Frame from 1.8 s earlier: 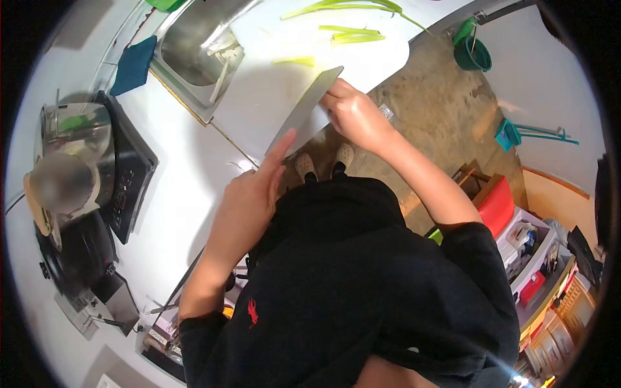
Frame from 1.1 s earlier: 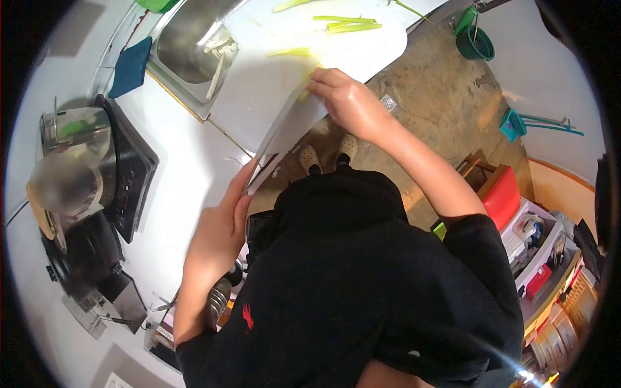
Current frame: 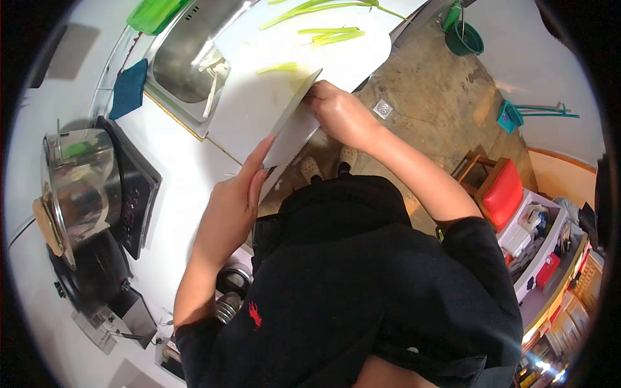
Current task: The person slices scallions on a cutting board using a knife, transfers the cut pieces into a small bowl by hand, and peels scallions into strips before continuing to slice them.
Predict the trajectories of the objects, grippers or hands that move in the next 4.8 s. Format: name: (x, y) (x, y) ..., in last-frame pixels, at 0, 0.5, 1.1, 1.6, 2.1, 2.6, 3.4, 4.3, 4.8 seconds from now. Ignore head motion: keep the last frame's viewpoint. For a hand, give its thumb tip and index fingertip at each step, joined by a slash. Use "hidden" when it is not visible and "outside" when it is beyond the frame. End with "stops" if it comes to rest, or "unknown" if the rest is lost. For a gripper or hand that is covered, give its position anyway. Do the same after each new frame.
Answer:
steel cleaver: (294, 109) (288, 127) (295, 117) (284, 131) (292, 123) (280, 137) (286, 120) (289, 126) (295, 94)
pale scallion piece, shredded: (298, 95) (298, 94) (297, 92) (308, 85) (298, 91) (305, 87) (304, 92) (299, 86) (302, 96)
left hand: (262, 172)/(269, 141) (257, 185)/(260, 152) (266, 169)/(273, 140) (252, 190)/(254, 160) (263, 177)/(266, 148) (247, 194)/(250, 166) (255, 170)/(258, 145) (260, 178)/(260, 151) (270, 147)/(272, 126)

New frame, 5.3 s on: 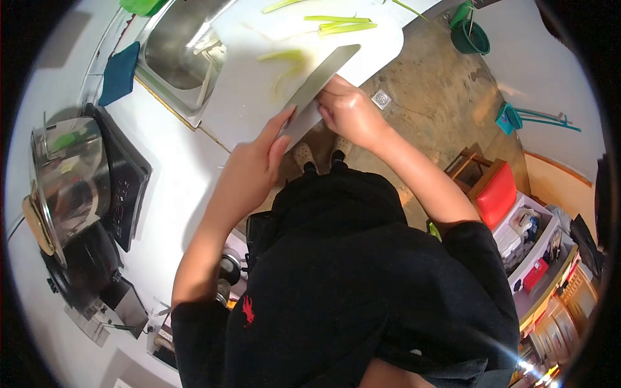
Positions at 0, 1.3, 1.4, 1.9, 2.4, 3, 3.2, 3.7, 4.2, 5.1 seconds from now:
steel cleaver: (320, 82) (298, 112) (297, 112) (309, 61) (298, 111) (321, 81) (292, 119) (295, 123) (295, 120) (290, 116)
pale scallion piece, shredded: (297, 76) (295, 80) (295, 80) (306, 86) (293, 83) (291, 79) (293, 82) (296, 83) (294, 84) (288, 82)
left hand: (286, 138)/(289, 110) (264, 172)/(266, 143) (262, 173)/(264, 146) (275, 120)/(278, 100) (264, 172)/(267, 146) (291, 133)/(292, 109) (259, 173)/(262, 147) (258, 182)/(263, 155) stops

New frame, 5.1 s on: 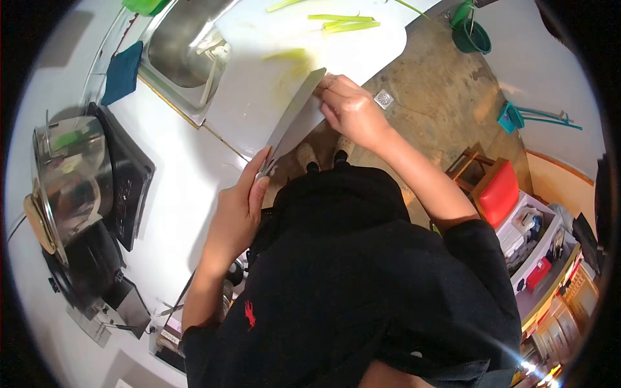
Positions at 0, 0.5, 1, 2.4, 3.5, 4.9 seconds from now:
steel cleaver: (295, 113) (334, 71) (298, 117) (300, 115) (302, 116) (302, 83)
left hand: (263, 177)/(266, 149) (301, 123)/(301, 102) (261, 170)/(262, 145) (265, 172)/(267, 149) (268, 169)/(270, 145) (273, 145)/(275, 127)

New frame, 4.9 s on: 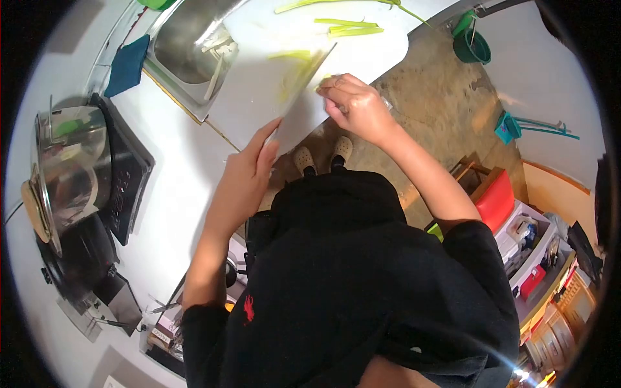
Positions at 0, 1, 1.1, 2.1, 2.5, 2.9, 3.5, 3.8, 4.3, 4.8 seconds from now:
steel cleaver: (308, 83) (291, 86) (290, 83) (310, 79) (314, 80) (320, 81) (331, 66) (325, 81) (336, 70) (341, 61)
left hand: (277, 141)/(278, 125) (265, 145)/(270, 134) (260, 145)/(271, 133) (280, 127)/(276, 108) (281, 131)/(280, 112) (283, 131)/(280, 117) (300, 113)/(291, 106) (287, 131)/(282, 126) (295, 119)/(294, 106) (304, 108)/(302, 97)
right hand: (329, 101)/(325, 95) (335, 101)/(326, 96) (333, 104)/(325, 98) (344, 94)/(339, 86) (343, 88)/(335, 76) (344, 94)/(337, 82) (344, 92)/(338, 82) stops

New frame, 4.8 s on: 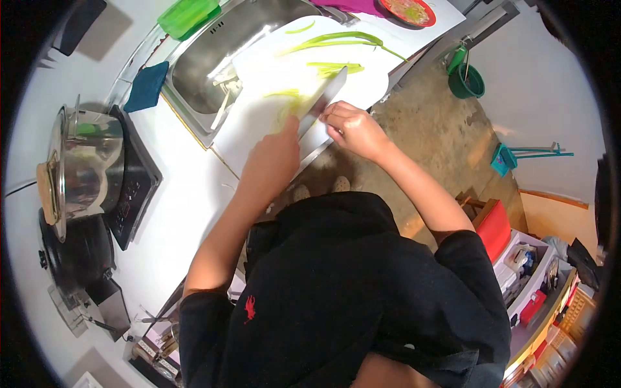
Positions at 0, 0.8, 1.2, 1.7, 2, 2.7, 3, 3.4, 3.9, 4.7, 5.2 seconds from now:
steel cleaver: (322, 100) (312, 86) (307, 96) (297, 89) (220, 150) (268, 138) (258, 124) (322, 29) outside outside (296, 33)
pale scallion piece, shredded: (292, 107) (291, 107) (291, 106) (288, 110) (286, 112) (294, 111) (290, 95) (346, 17) (410, 9) (400, 14) (400, 14)
left hand: (291, 140)/(289, 131) (293, 122)/(284, 118) (282, 137)/(277, 130) (280, 126)/(274, 118) (217, 185)/(218, 180) (259, 173)/(258, 167) (249, 163)/(247, 149) (311, 62)/(307, 57) (396, 7)/(384, 3) (380, 21)/(365, 20) (315, 59)/(301, 61)
right hand: (330, 127)/(325, 121) (322, 135)/(317, 127) (317, 138)/(310, 129) (318, 122)/(314, 116) (317, 106)/(318, 86) (289, 122)/(297, 105) (289, 106)/(296, 91) (347, 23)/(356, 11) outside (434, 0)/(435, 0) outside

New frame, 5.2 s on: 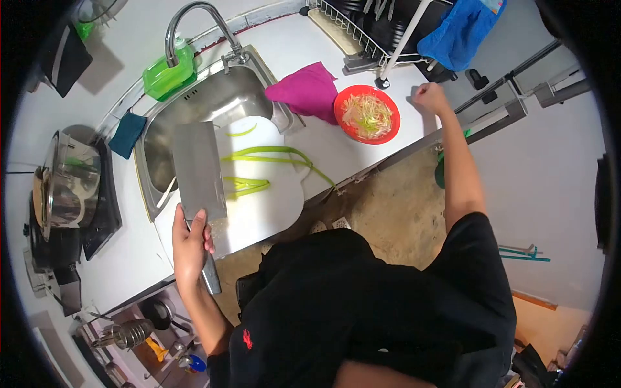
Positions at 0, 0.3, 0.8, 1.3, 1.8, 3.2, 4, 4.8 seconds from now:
steel cleaver: (199, 171) (210, 164) (226, 161) (226, 165) (229, 162) (225, 172) (230, 171) (229, 174)
left hand: (203, 207)/(199, 200) (213, 202)/(211, 197) (227, 201)/(223, 196) (226, 207)/(223, 203) (229, 204)/(225, 198) (226, 213)/(222, 207) (232, 213)/(228, 208) (230, 216)/(227, 210)
right hand: (413, 97)/(419, 96) (387, 105)/(384, 102) (417, 94)/(419, 94) (405, 86)/(407, 84) (374, 120)/(375, 115) (369, 117)/(352, 99) (384, 118)/(374, 102) (377, 109)/(368, 96)

